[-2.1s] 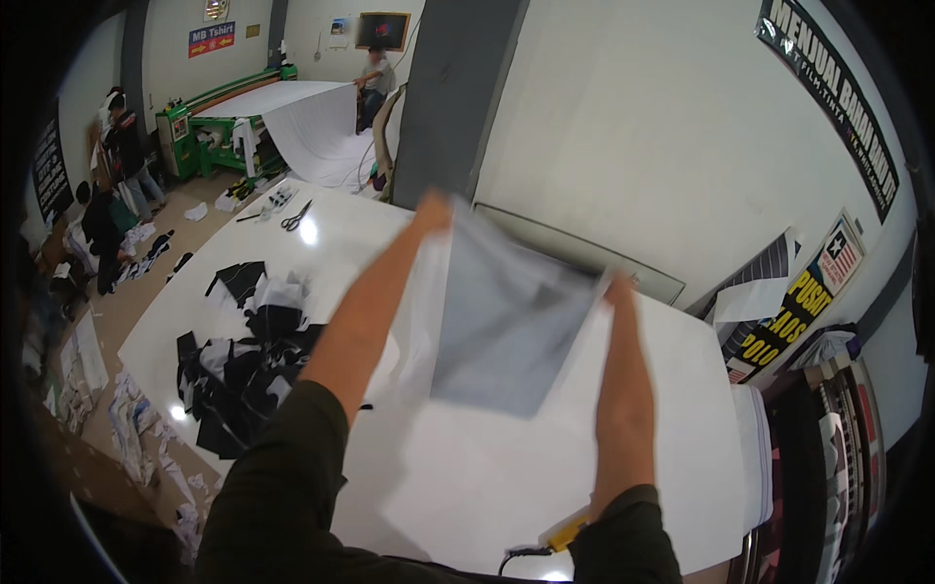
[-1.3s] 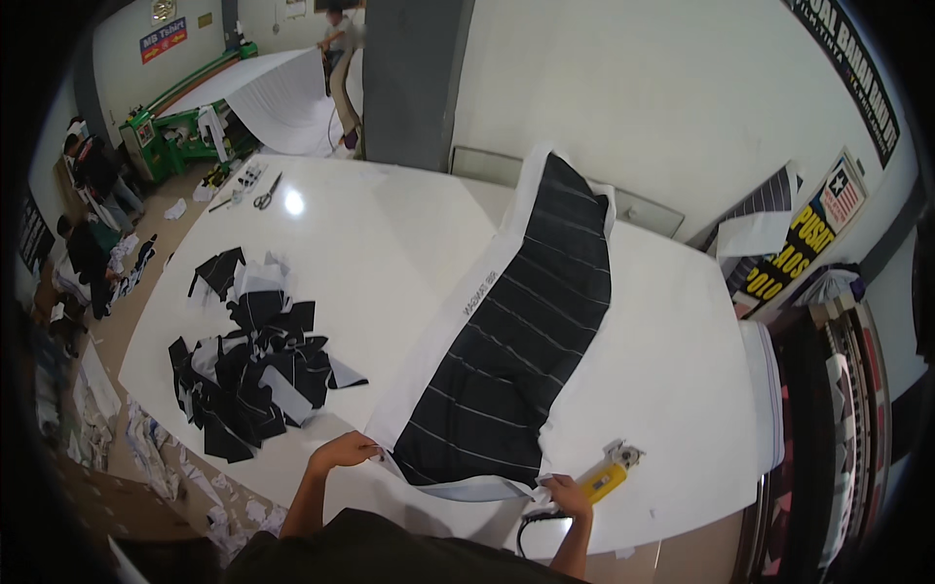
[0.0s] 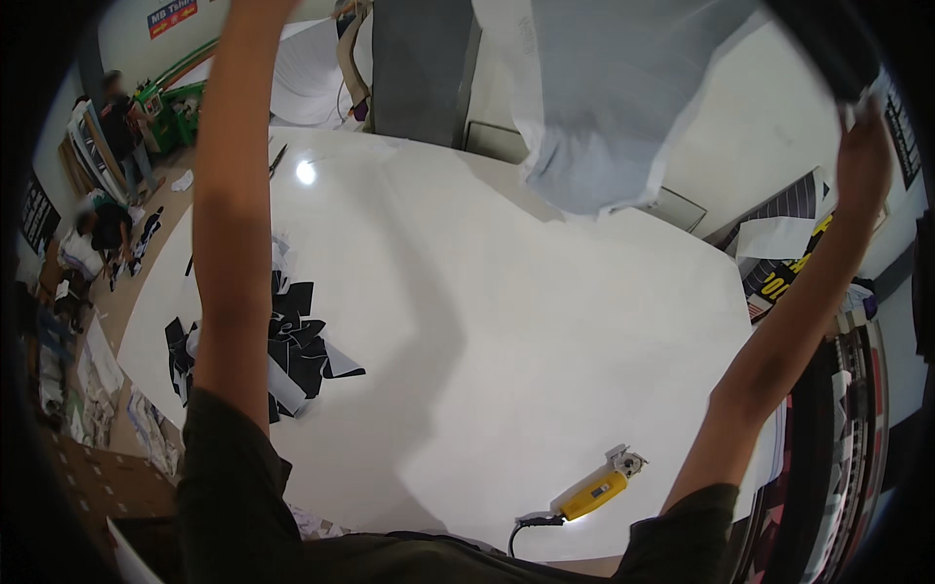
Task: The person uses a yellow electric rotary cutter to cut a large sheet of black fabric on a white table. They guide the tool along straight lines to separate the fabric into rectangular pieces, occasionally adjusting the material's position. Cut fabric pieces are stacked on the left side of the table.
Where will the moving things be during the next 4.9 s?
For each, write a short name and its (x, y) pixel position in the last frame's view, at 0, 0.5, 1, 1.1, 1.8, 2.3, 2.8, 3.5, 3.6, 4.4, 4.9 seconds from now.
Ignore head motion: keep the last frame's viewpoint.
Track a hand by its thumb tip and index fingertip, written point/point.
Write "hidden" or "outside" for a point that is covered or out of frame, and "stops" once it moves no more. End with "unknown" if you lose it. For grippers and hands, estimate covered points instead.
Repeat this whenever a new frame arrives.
black striped fabric sheet with white border: (621, 80) (528, 247) (504, 294) (504, 298) (510, 315) (511, 336) (505, 340) (513, 334) (513, 338) (513, 357) (508, 363)
yellow electric rotary cutter: (600, 489) (600, 489) (600, 489) (600, 489) (600, 489) (600, 489) (600, 489) (600, 489) (605, 495) (602, 520) (582, 548)
right hand: (875, 115)/(878, 95) (609, 376)/(602, 385) (576, 431)/(576, 435) (579, 437)/(581, 442) (528, 466)/(547, 447) (439, 452)/(445, 429) (400, 462)/(418, 434) (537, 492)/(556, 478) (578, 497)/(604, 493) (595, 525)/(598, 524) (566, 565)/(584, 560)

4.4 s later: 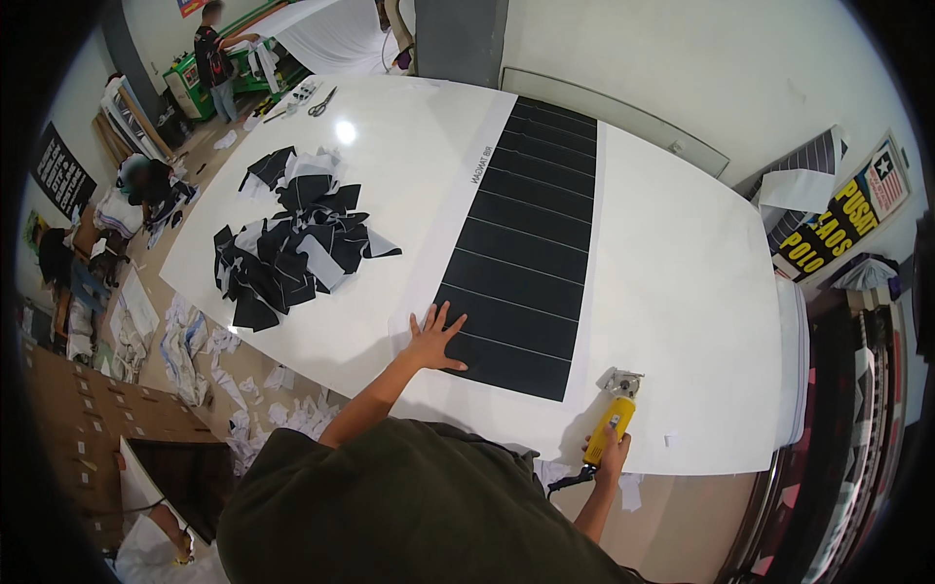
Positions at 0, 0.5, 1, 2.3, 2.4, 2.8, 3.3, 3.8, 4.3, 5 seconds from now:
black striped fabric sheet with white border: (526, 245) (521, 250) (516, 255) (517, 267) (518, 266) (519, 263) (520, 253) (522, 243) (525, 238) (529, 230)
yellow electric rotary cutter: (615, 419) (595, 447) (554, 475) (570, 432) (573, 425) (580, 394) (590, 351) (597, 305) (603, 263) (609, 216)
left hand: (463, 372)/(463, 317) (459, 374)/(454, 315) (485, 388)/(492, 329) stops
right hand: (608, 426)/(611, 430) (578, 469)/(597, 466) (539, 501)/(567, 491) (553, 455)/(578, 446) (556, 447)/(578, 440) (565, 415)/(588, 408) (575, 371)/(595, 368) (584, 325)/(604, 324) (592, 281)/(611, 281) (598, 227)/(617, 228)

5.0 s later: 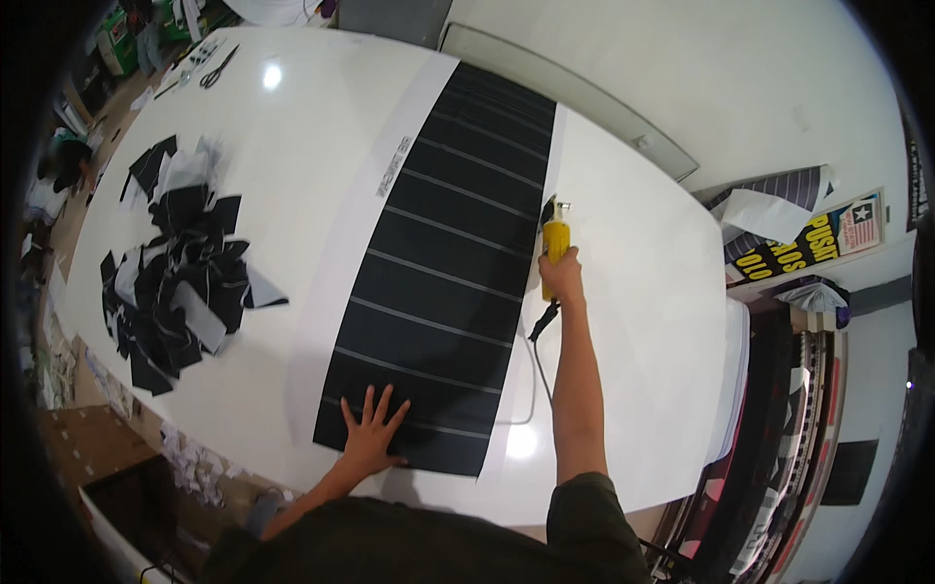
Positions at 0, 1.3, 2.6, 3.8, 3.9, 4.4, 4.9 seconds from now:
black striped fabric sheet with white border: (453, 255) (421, 301) (406, 340) (409, 321) (409, 321) (411, 318) (413, 312)
yellow electric rotary cutter: (557, 237) (535, 395) (508, 389) (537, 271) (540, 260) (550, 214) (559, 179)
left hand: (404, 468)/(407, 406) (388, 443)/(374, 417) (400, 461)/(399, 395) (403, 467)/(401, 403) (403, 468)/(401, 404) (403, 470)/(401, 409) (405, 475)/(399, 415)
right hand: (542, 255)/(566, 254) (522, 421)/(545, 413) (493, 417)/(518, 412) (521, 293)/(546, 292) (524, 283)/(549, 282) (537, 234)/(560, 236) (547, 194)/(568, 196)

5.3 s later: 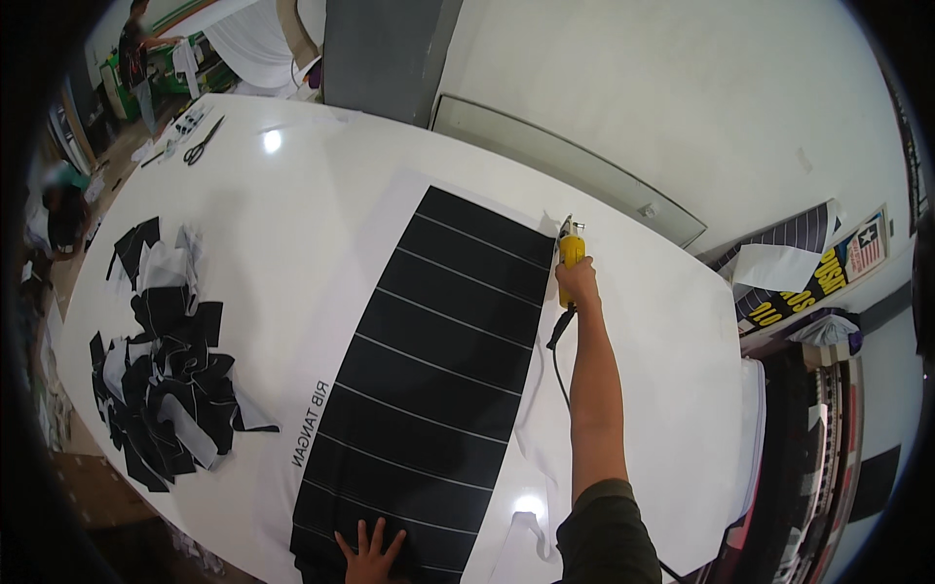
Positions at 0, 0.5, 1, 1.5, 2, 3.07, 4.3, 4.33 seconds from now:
black striped fabric sheet with white border: (416, 423) (360, 463) (318, 490) (314, 506) hidden (320, 503) (320, 507) (321, 511)
yellow electric rotary cutter: (571, 248) (591, 340) (512, 568) (501, 576) (499, 561) (478, 493) (441, 333) (447, 330)
left hand: (412, 583)/(400, 530) (327, 545)/(305, 527) (298, 531)/(283, 472) (374, 548)/(364, 483) unknown
right hand: (559, 265)/(582, 265) (582, 366)/(604, 359) outside/(535, 575) outside/(522, 580) outside/(521, 565) (475, 522)/(498, 504) (438, 362)/(469, 346) (441, 359)/(472, 343)

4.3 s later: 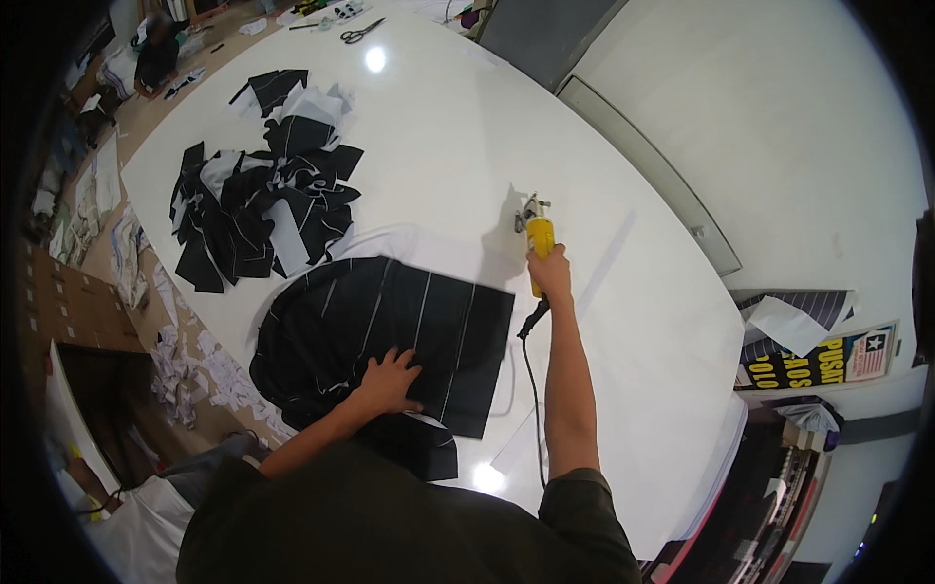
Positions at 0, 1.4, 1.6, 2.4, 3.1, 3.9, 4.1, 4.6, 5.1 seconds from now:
black striped fabric sheet with white border: (373, 350) (529, 353) (498, 324) (450, 324) (446, 358) (528, 284) (539, 261) (500, 266) (481, 302)
yellow electric rotary cutter: (541, 235) (621, 472) (616, 466) (529, 472) (504, 502) (532, 474) (528, 466) (556, 402) (509, 478)
left hand: (413, 398)/(416, 346) (576, 305)/(581, 271) (592, 202)/(593, 174) (405, 440)/(434, 380) (446, 384)/(440, 358) (621, 230)/(618, 195) (548, 324)/(549, 277) (416, 385)/(442, 318) (383, 421)/(414, 355)
right hand: (530, 253)/(553, 253) (613, 479)/(615, 479) (605, 476)/(607, 476) (511, 492)/(533, 487) (480, 519)/(499, 515) (513, 492)/(530, 485) (512, 483)/(529, 476) (540, 418)/(556, 416) (493, 496)/(510, 490)

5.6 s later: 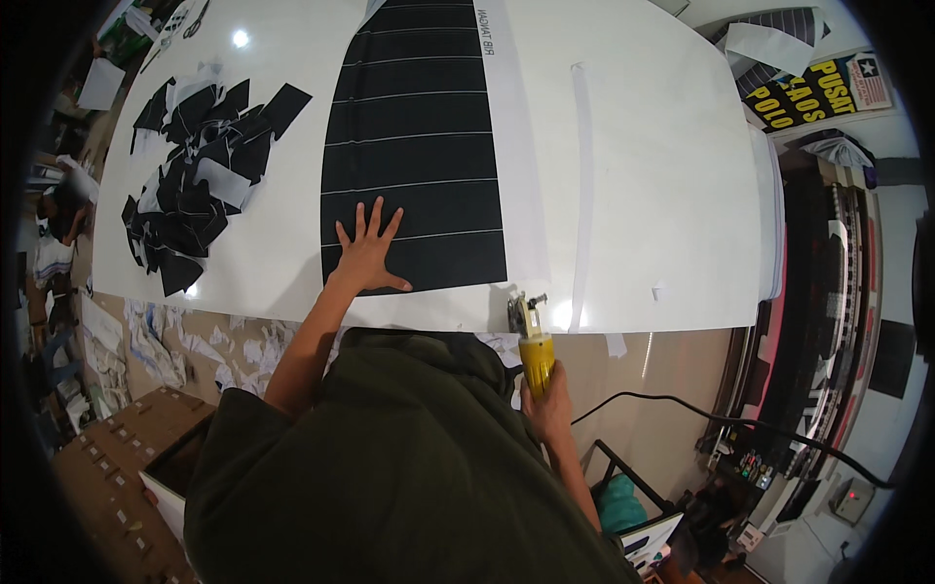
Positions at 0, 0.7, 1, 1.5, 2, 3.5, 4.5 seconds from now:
black striped fabric sheet with white border: (413, 124) (411, 130) (410, 133) (411, 124) (416, 114) hidden (424, 86)
yellow electric rotary cutter: (536, 352) (531, 310) (531, 284) (528, 229) (523, 167) (501, 37) outside
right hand: (525, 382)/(554, 360) (522, 341)/(548, 321) (521, 317)/(545, 299) (519, 261)/(541, 251) (515, 197)/(539, 188) (495, 57)/(519, 53) outside

